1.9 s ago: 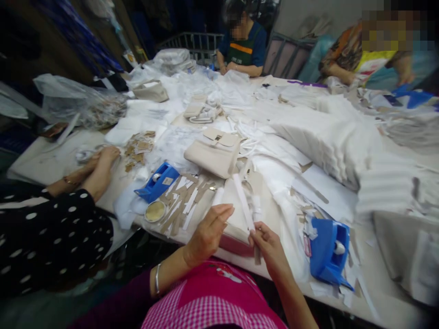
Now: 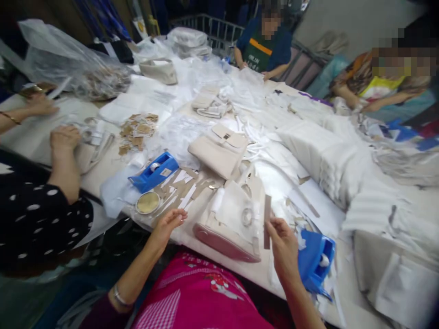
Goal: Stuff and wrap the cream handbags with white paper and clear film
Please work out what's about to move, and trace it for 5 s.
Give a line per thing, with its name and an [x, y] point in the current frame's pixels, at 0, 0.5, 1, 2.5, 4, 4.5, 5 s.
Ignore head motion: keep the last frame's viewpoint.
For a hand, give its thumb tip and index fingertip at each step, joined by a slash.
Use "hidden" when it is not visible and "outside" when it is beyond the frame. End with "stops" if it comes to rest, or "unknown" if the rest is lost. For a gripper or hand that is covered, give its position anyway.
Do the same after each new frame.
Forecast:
cream handbag with pinkish base: [232, 222] [233, 221] [242, 223] [241, 220] [243, 227] stops
long cream shoulder strap: [285, 179] [285, 179] [285, 179] [285, 179] [271, 173] [228, 217] [204, 234]
brown paper strip: [268, 222] hidden hidden [272, 230] stops
left hand: [183, 216]/[184, 214] [210, 203]/[210, 201] [220, 204]/[220, 202] [233, 204]/[238, 200] [229, 186]/[232, 189] [245, 197]/[247, 201] [238, 182]/[241, 191]

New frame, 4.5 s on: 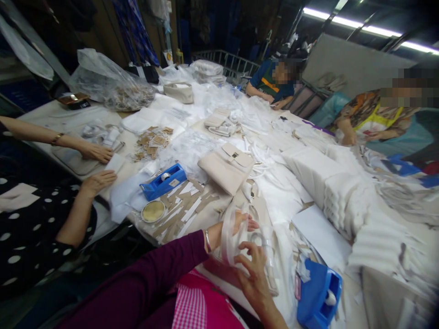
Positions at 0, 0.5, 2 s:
long cream shoulder strap: [229, 236] [200, 256] [266, 201]
left hand: [251, 216]/[252, 220] [245, 200]/[247, 210] [266, 222]/[262, 222]
right hand: [239, 267]/[235, 265] [229, 265]/[218, 267] [266, 234]/[254, 241]

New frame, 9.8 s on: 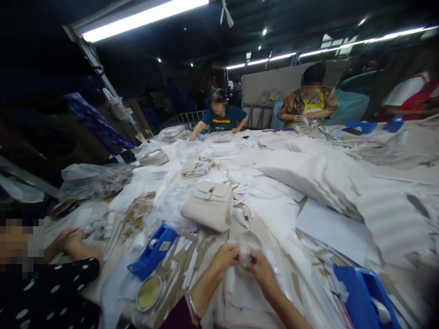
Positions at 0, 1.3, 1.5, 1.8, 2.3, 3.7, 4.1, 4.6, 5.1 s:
long cream shoulder strap: [248, 249] [234, 262] [232, 263] [234, 267] [236, 269] [237, 269] [237, 267] [240, 268] [238, 274]
brown paper strip: hidden [294, 281] [294, 281] [294, 281] [294, 281] [294, 281] [297, 284] [301, 288] [307, 293]
right hand: [246, 266]/[241, 259] [243, 253]/[248, 264] [242, 256]/[246, 264] [240, 269]/[239, 272] [241, 256]/[243, 262] [238, 257]/[240, 259] [274, 271]/[270, 269] unknown

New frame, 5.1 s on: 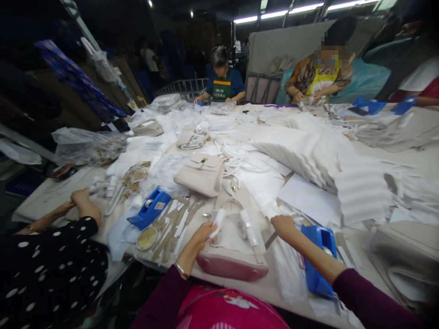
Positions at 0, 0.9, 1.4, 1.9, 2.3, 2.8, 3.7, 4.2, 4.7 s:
long cream shoulder strap: [217, 225] [212, 224] [210, 223] [211, 225] [212, 225] [210, 226] stops
brown paper strip: [271, 240] [226, 233] [220, 229] [218, 232] [218, 229] [209, 224] stops
left hand: [221, 226]/[220, 231] [213, 225]/[211, 226] [210, 224]/[210, 228] [211, 225]/[212, 227] [214, 224]/[215, 232] [217, 228]/[217, 228] stops
right hand: [277, 223]/[275, 225] [238, 238]/[240, 239] [222, 235]/[223, 232] [223, 234]/[223, 231] [227, 229]/[222, 232] [212, 222]/[213, 225] [214, 223]/[213, 225] [212, 225]/[211, 228] [219, 226]/[209, 232]

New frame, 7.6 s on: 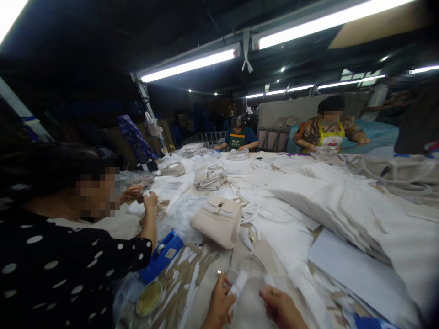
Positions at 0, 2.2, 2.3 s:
long cream shoulder strap: [237, 286] [240, 272] [240, 272]
left hand: [240, 289]/[229, 283] [169, 197]/[172, 198] [170, 198]/[173, 198]

